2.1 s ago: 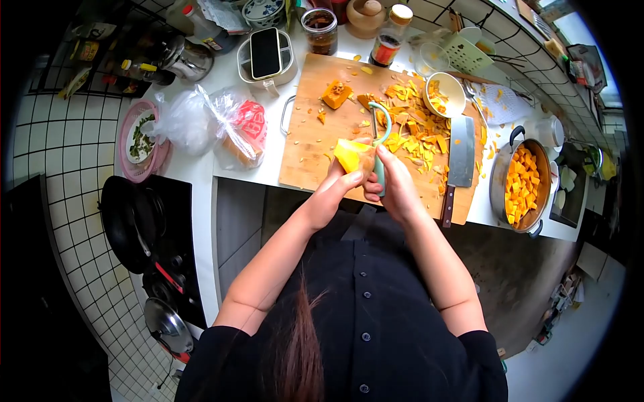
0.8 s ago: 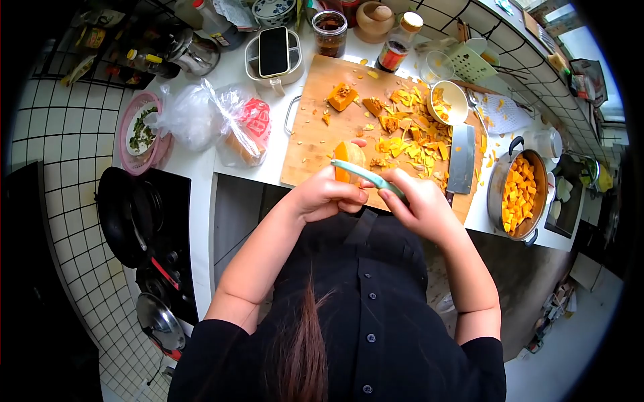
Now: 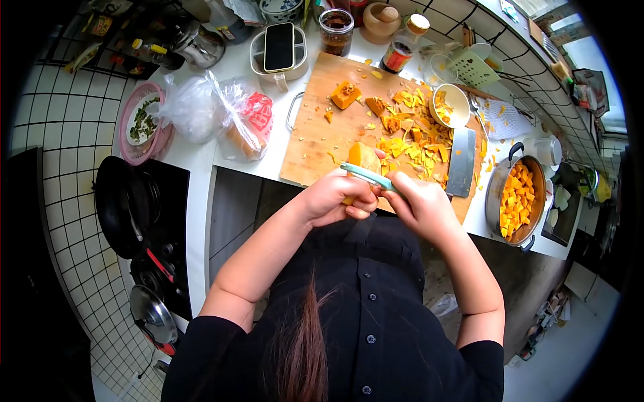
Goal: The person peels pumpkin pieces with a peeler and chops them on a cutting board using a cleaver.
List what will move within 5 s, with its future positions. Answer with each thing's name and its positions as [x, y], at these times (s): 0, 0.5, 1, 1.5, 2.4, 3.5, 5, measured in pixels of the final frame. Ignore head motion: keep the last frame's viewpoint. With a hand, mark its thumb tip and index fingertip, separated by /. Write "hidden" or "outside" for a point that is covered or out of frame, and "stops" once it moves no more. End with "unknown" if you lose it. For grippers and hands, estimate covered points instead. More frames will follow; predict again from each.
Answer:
pumpkin wedge: [363, 166] [371, 189] [354, 163] [332, 152] [316, 147] stops
mint green peeler: [375, 178] [396, 145] [391, 152] [356, 149] [333, 146] [335, 146] [325, 149]
left hand: [369, 197]/[384, 173] [373, 227]/[392, 184] [365, 193]/[372, 151] [354, 164]/[345, 134] [325, 154]/[309, 144] [321, 154]/[305, 141] [319, 158]/[306, 144]
right hand: [385, 196]/[396, 190] [407, 169]/[415, 160] [396, 175]/[404, 172] [361, 166]/[372, 168] [334, 157]/[338, 164] [332, 152]/[341, 161] [321, 158]/[330, 165]

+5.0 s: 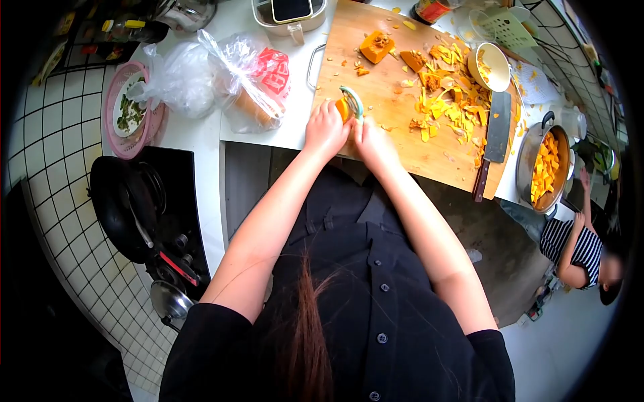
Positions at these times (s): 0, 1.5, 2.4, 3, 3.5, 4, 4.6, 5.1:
pumpkin wedge: [342, 110] [348, 119] stops
mint green peeler: [358, 111] [363, 122] [388, 119] [415, 123] [360, 130] stops
left hand: [350, 121]/[333, 105] [353, 132]/[339, 115] [354, 134]/[339, 112] [354, 134]/[339, 110] [351, 135]/[341, 116] stops
right hand: [356, 122]/[364, 129] [357, 132]/[362, 142] [381, 120]/[371, 139] [408, 130]/[409, 133] [358, 141]/[356, 151] stops

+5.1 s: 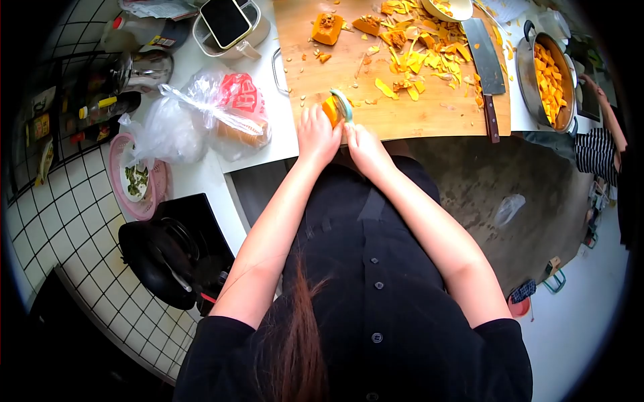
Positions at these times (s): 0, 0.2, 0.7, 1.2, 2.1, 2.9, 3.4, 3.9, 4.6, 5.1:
pumpkin wedge: [331, 111] [333, 116] [334, 112] [338, 122] stops
mint green peeler: [346, 113] [349, 119] [353, 109] [358, 124] [354, 142] [351, 137] [357, 135] [376, 128] [349, 143] [349, 143]
left hand: [340, 123]/[325, 107] [342, 127]/[326, 116] [344, 126]/[327, 113] [345, 137]/[332, 123] [344, 144]/[331, 137] stops
right hand: [346, 127]/[348, 136] [348, 131]/[350, 141] [347, 119]/[347, 126] [356, 132]/[350, 147] [353, 157]/[348, 158] [346, 151]/[352, 158] [353, 144]/[355, 153] [373, 146]/[381, 148] [345, 160]/[350, 163] [342, 162]/[349, 165]

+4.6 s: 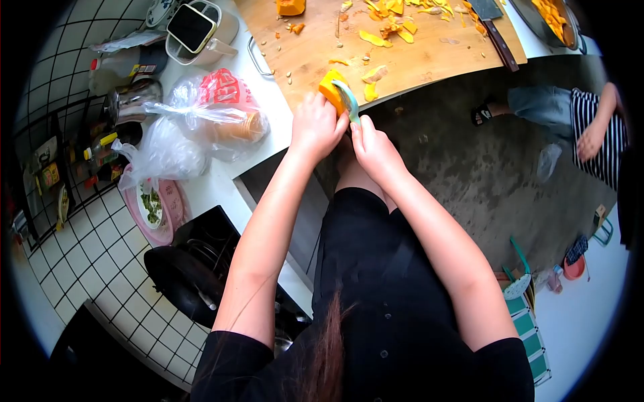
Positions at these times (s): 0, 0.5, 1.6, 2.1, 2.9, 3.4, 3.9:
mint green peeler: [351, 107] [351, 107] [350, 106] [352, 102] [385, 84] [397, 86] [353, 113]
left hand: [347, 114]/[333, 106] [345, 114]/[331, 109] [325, 74]/[322, 86] [332, 77]/[328, 90] [332, 75]/[325, 90] [332, 77]/[331, 92] [329, 77]/[333, 96]
right hand: [351, 127]/[359, 131] [348, 129]/[359, 132] [345, 123]/[350, 133] [346, 116]/[353, 129] [388, 98]/[393, 105] [398, 101]/[404, 98] [350, 131]/[352, 143]

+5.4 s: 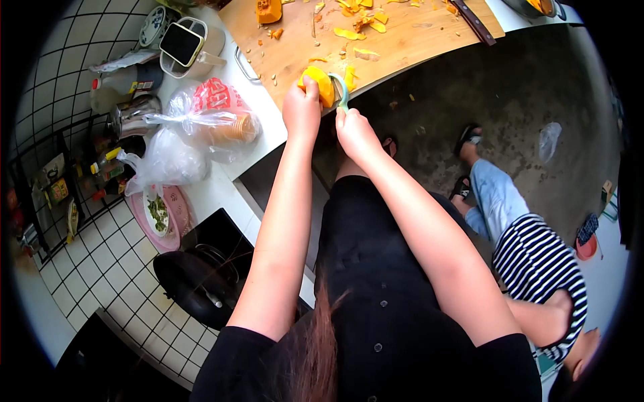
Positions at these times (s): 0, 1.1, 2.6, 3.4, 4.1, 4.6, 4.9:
pumpkin wedge: [318, 85] [304, 92] [310, 100] [309, 95] [309, 82] [317, 80] [278, 69]
mint green peeler: [343, 97] [330, 93] [337, 98] [332, 88] [347, 81] [356, 59] [349, 31]
left hand: [309, 74]/[314, 91] [292, 81]/[286, 81] [292, 87]/[294, 91] [289, 89]/[297, 91] [317, 79]/[296, 70] [326, 84]/[307, 76] [270, 64]/[290, 55]
right hand: [338, 108]/[345, 121] [333, 106]/[340, 115] [338, 111]/[353, 118] [333, 104]/[345, 105] [349, 97]/[367, 103] [360, 69]/[382, 76] [351, 44]/[360, 58]

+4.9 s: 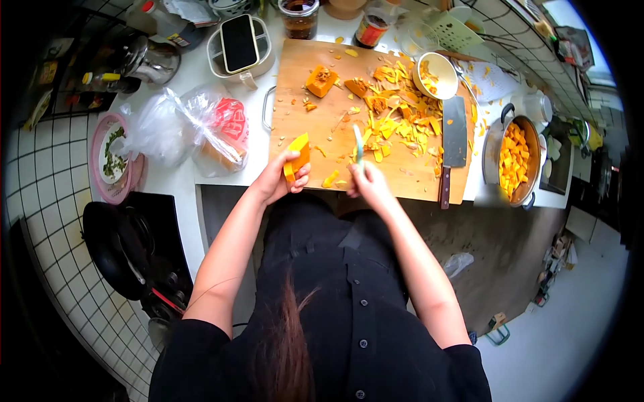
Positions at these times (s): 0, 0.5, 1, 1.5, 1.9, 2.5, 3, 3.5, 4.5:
pumpkin wedge: [297, 158] [293, 154] [302, 154] [296, 152] [295, 144] [299, 145] [300, 146] [302, 147] [287, 152]
mint green peeler: [359, 149] [374, 127] [394, 148] stops
cleaver with dark wooden handle: [453, 144] [453, 144] [453, 144] [456, 143] [477, 143] [321, 144] [319, 143] [314, 139] [321, 144]
left hand: [296, 153]/[311, 151] [292, 153]/[308, 156] [304, 159]/[307, 159] [290, 154]/[293, 170] [293, 144]/[302, 160] [301, 150]/[303, 164] [304, 152]/[303, 167] [306, 155]/[307, 168] [284, 161]/[280, 165]
right hand: [352, 165]/[350, 176] [365, 139]/[364, 148] [419, 153]/[431, 143] [443, 177]/[453, 180] [462, 184]/[460, 190] [340, 180]/[343, 199] [336, 177]/[341, 195] [327, 173]/[335, 198] [339, 174]/[344, 205]

